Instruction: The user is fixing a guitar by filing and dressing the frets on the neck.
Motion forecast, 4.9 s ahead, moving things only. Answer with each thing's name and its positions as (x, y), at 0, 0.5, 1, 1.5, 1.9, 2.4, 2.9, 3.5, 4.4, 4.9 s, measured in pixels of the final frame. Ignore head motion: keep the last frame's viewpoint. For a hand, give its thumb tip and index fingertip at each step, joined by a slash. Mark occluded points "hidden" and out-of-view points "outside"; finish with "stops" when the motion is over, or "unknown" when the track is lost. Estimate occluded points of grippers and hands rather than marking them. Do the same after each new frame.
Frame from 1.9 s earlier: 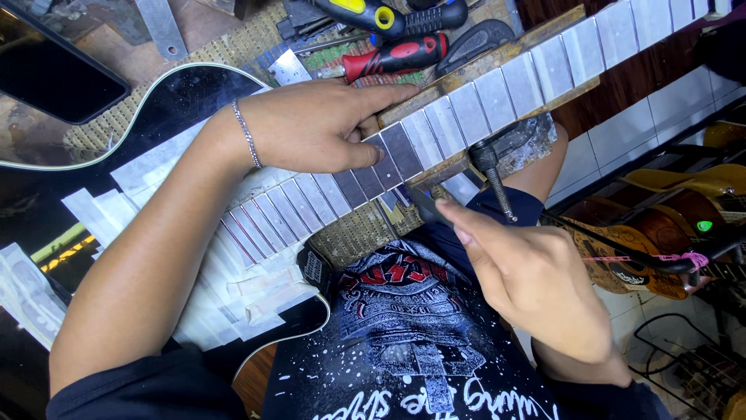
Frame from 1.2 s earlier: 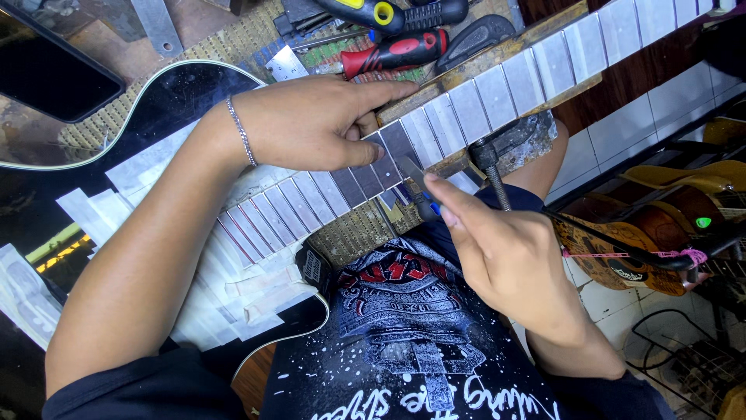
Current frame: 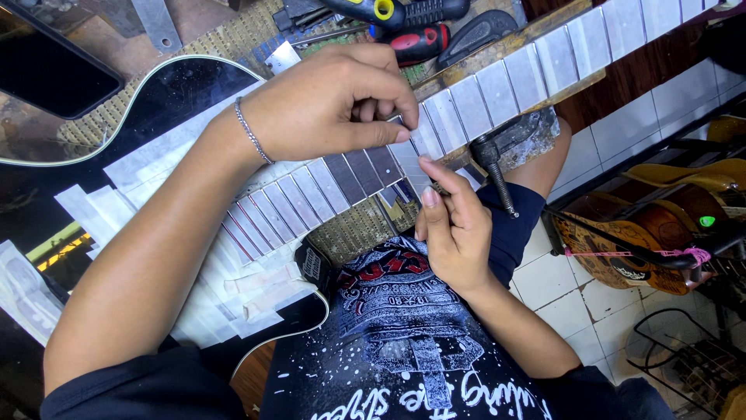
gray snap-off utility blade: (411, 165) (414, 163) (411, 163) (408, 167) (399, 163) (394, 156) (392, 159) (396, 158) (381, 176) (392, 168)
left hand: (406, 135)/(413, 126) (405, 143)/(408, 135) (402, 144)/(401, 137) (394, 153)/(391, 142) (379, 133)/(380, 126) (375, 116)/(375, 116) (380, 132)/(380, 136) (384, 138)/(382, 140) (374, 150)/(375, 154) (379, 157)/(379, 157)
right hand: (426, 197)/(421, 163) (431, 191)/(427, 155) (424, 192)/(416, 158) (419, 196)/(421, 159) (403, 186)/(410, 168) (403, 185)/(408, 178) (400, 183)/(399, 174) (399, 183)/(403, 183) (391, 197)/(391, 191) (397, 190)/(401, 193)

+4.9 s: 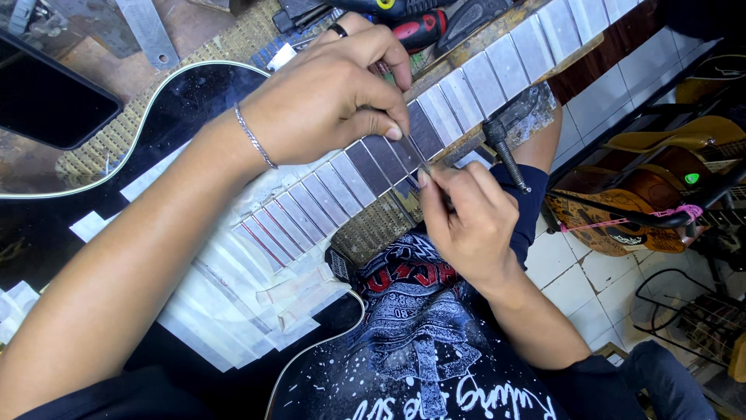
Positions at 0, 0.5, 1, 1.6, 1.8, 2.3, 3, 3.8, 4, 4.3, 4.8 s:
gray snap-off utility blade: (416, 153) (419, 149) (407, 157) (414, 138) (404, 151) (412, 142) (405, 161) (409, 158) (416, 145) (410, 156) (417, 149)
left hand: (402, 143)/(402, 143) (408, 125)/(408, 124) (394, 143)/(393, 145) (404, 112)/(398, 114) (396, 138)/(392, 142) (401, 138)/(401, 138) (396, 145)/(400, 147) (404, 140)/(405, 138) (411, 132)/(404, 131) (402, 145)/(403, 142) (412, 129)/(406, 129)
right hand: (423, 174)/(427, 177) (428, 171)/(430, 169) (417, 175)/(422, 181) (425, 157)/(432, 167) (414, 168)/(424, 181) (418, 163)/(428, 180) (416, 179)/(426, 187) (417, 174)/(427, 185) (422, 167)/(434, 179) (418, 173)/(428, 184) (424, 165)/(436, 179)

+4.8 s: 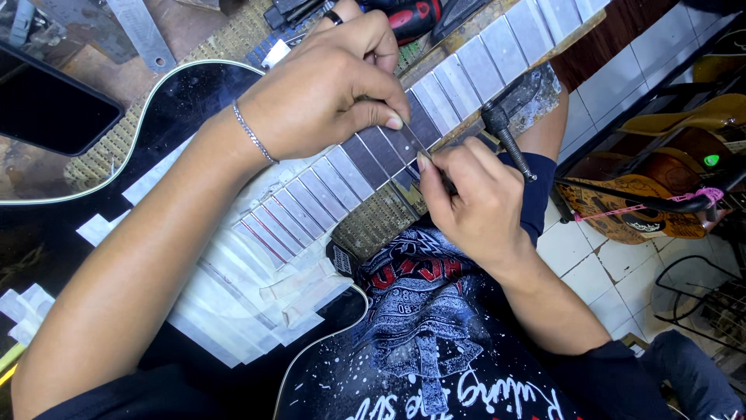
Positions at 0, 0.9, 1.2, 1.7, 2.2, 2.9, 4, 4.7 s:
gray snap-off utility blade: (415, 141) (442, 107) (487, 136) (471, 127) (455, 119) (453, 110) (419, 152) (412, 147)
left hand: (408, 121)/(403, 122) (401, 106)/(421, 66) (407, 111)/(405, 81) (412, 170)/(411, 88) (417, 166)/(416, 89) (414, 159)/(433, 49) (404, 135)/(400, 126) (398, 127)/(392, 120)
right hand: (423, 158)/(435, 172) (449, 150)/(453, 170) (496, 169)/(497, 171) (489, 157)/(490, 147) (476, 148)/(480, 134) (474, 140)/(478, 129) (430, 185)/(439, 172) (427, 177)/(434, 172)

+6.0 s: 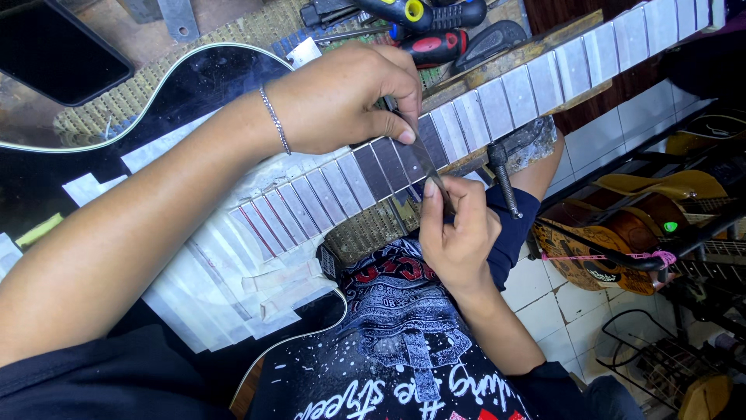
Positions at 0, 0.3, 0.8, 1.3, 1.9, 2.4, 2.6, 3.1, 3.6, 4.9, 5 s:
gray snap-off utility blade: (423, 159) (418, 163) (420, 161) (421, 159) (418, 162) (417, 159) (421, 154) (410, 167) (422, 156) (404, 153) (405, 152)
left hand: (411, 145)/(406, 132) (406, 152)/(405, 138) (413, 140)/(406, 128) (407, 148)/(404, 140) (407, 142)/(403, 132) (408, 145)/(404, 136) (412, 137)/(406, 122) (397, 155)/(399, 147) (409, 146)/(405, 133) (388, 122)/(385, 120) (390, 122)/(386, 123)
right hand: (428, 191)/(435, 191) (420, 197)/(427, 196) (427, 192)/(435, 190) (425, 192)/(434, 193) (426, 192)/(434, 196) (424, 192)/(430, 194) (429, 188)/(436, 193) (418, 202)/(424, 201) (432, 188)/(439, 194) (417, 179)/(421, 153) (419, 174)/(421, 151)

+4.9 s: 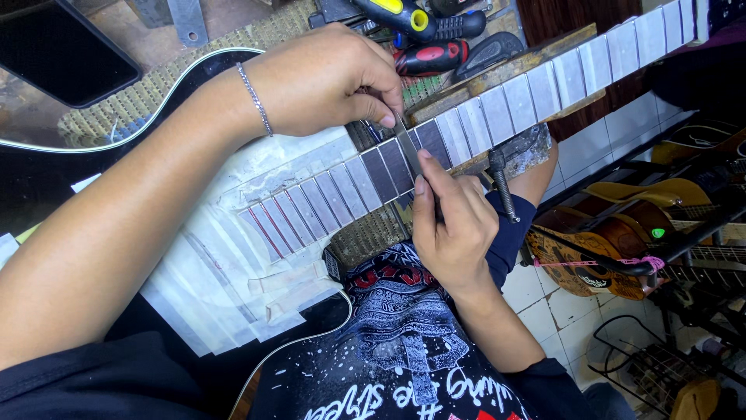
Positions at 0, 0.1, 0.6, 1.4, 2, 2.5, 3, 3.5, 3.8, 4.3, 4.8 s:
gray snap-off utility blade: (410, 155) (412, 154) (421, 142) (422, 143) (425, 140) (431, 151) (426, 148) (426, 160) (425, 155) stops
left hand: (395, 125)/(392, 123) (397, 125)/(393, 126) (402, 110)/(395, 115) (409, 108)/(405, 108) (405, 116)/(404, 116) (418, 113)/(416, 110) (413, 113)/(410, 112) (416, 151)/(414, 150) (425, 135)/(417, 136) (417, 150)/(416, 152) (426, 133)/(423, 132)
right hand: (423, 180)/(428, 155) (425, 175)/(428, 153) (431, 166)/(435, 146) (431, 169)/(433, 150) (429, 167)/(434, 152) (435, 174)/(447, 154) (433, 177)/(440, 167) (429, 182)/(431, 172) (431, 176)/(434, 169) stops

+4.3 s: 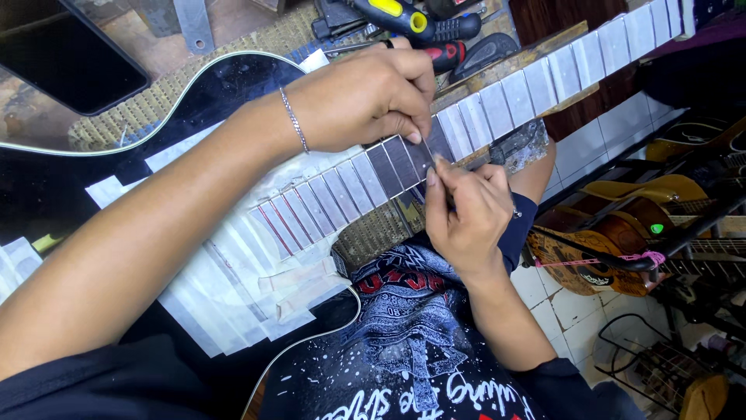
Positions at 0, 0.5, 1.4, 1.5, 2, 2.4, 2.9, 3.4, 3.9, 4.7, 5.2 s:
gray snap-off utility blade: (428, 152) (431, 148) (429, 142) (429, 141) (423, 139) (425, 138) (415, 146) (416, 148) (413, 153) (426, 138) (412, 148)
left hand: (422, 144)/(421, 146) (430, 128)/(427, 127) (417, 119)/(416, 115) (417, 109)/(416, 106) (416, 106)/(410, 107) (418, 106)/(409, 104) (412, 114)/(407, 116) (402, 127)/(404, 127) (402, 128)/(402, 127) (415, 101)/(411, 100) (403, 118)/(405, 118)

